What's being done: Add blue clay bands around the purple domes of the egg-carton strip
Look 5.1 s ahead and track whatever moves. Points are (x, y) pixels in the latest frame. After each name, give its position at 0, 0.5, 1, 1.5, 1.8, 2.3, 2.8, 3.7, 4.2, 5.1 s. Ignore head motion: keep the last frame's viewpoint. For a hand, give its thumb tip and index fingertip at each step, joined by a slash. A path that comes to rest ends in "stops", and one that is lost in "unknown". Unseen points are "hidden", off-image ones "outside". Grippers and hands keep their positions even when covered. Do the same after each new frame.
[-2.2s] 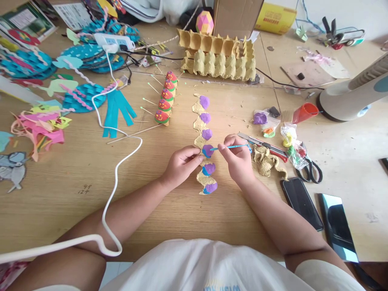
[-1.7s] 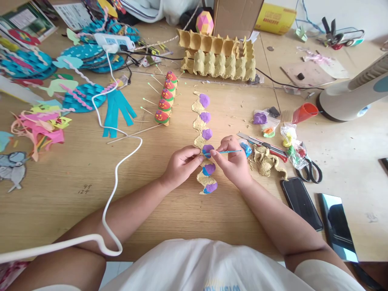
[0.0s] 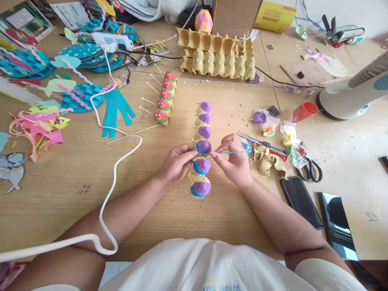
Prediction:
thin blue sculpting tool: (227, 153) (226, 154) (230, 153) (231, 153) (231, 153) (232, 152) (233, 155) (233, 157) (229, 158) (228, 162)
right hand: (210, 152)/(216, 155) (210, 151)/(217, 156) (215, 151)/(221, 155) (215, 152)/(222, 156) (215, 151)/(221, 156) (215, 150)/(222, 155) (216, 152)/(224, 158) (215, 152)/(223, 158) (211, 154)/(218, 159) (211, 156)/(218, 162)

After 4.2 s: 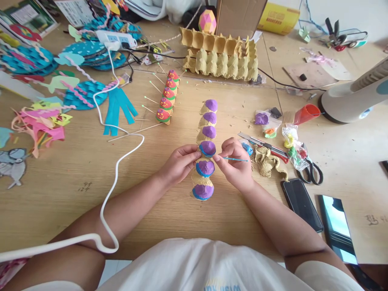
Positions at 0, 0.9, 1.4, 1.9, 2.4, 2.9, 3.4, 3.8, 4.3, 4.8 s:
egg-carton strip with purple domes: (207, 148) (208, 149) (206, 151) (206, 156) stops
thin blue sculpting tool: (231, 159) (230, 163) (228, 158) (225, 157) (224, 158) (225, 160) (226, 160) (226, 158) (226, 156) (225, 152)
left hand: (203, 152)/(202, 149) (203, 154)/(203, 152) (204, 155)/(205, 154) (203, 157)/(207, 158) (203, 156)/(208, 158) (203, 154)/(206, 157) (204, 155)/(207, 157) (204, 157)/(208, 158) (204, 157)/(208, 160) (205, 159)/(208, 162)

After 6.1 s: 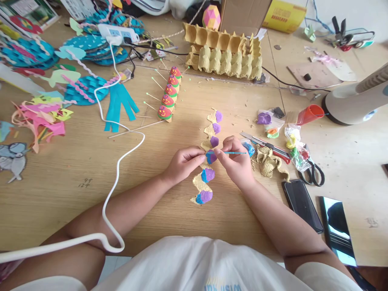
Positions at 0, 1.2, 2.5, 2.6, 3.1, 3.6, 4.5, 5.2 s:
egg-carton strip with purple domes: (209, 154) (210, 148) (211, 148) (211, 147) (206, 141) (208, 144) stops
thin blue sculpting tool: (229, 153) (229, 154) (234, 144) (235, 142) (231, 148) (227, 154) stops
left hand: (206, 156)/(209, 160) (211, 159)/(209, 162) (210, 159)/(207, 162) (209, 157)/(207, 161) (202, 148)/(206, 146) (199, 145)/(208, 149) stops
right hand: (216, 149)/(222, 155) (215, 151)/(223, 156) (228, 139)/(234, 147) (231, 136)/(234, 143) (219, 147)/(214, 151) (218, 150)/(215, 153) (213, 153)/(212, 156) (216, 152)/(216, 157)

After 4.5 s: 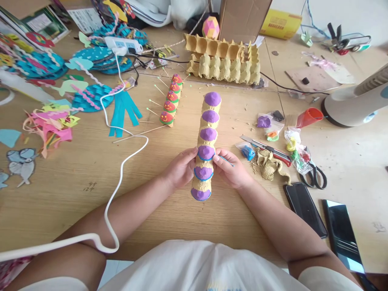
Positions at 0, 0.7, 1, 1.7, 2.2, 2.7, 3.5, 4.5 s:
left hand: (199, 146)/(206, 152) (200, 148)/(207, 152) (201, 149)/(208, 155) (202, 150)/(209, 154) (203, 150)/(208, 154) (200, 148)/(209, 152) (205, 155)/(209, 153) (206, 152)/(209, 149)

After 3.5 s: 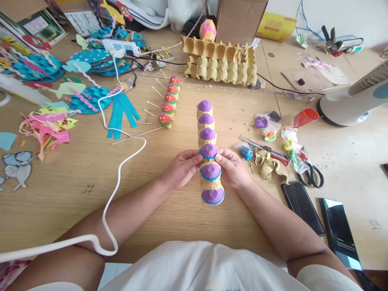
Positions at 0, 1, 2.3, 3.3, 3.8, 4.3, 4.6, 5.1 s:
thin blue sculpting tool: (227, 160) (226, 160) (228, 152) (224, 153) (224, 153) (229, 154) stops
left hand: (203, 156)/(207, 153) (203, 153)/(207, 150) (197, 146)/(205, 156) (200, 148)/(206, 154) (201, 149)/(203, 155) unknown

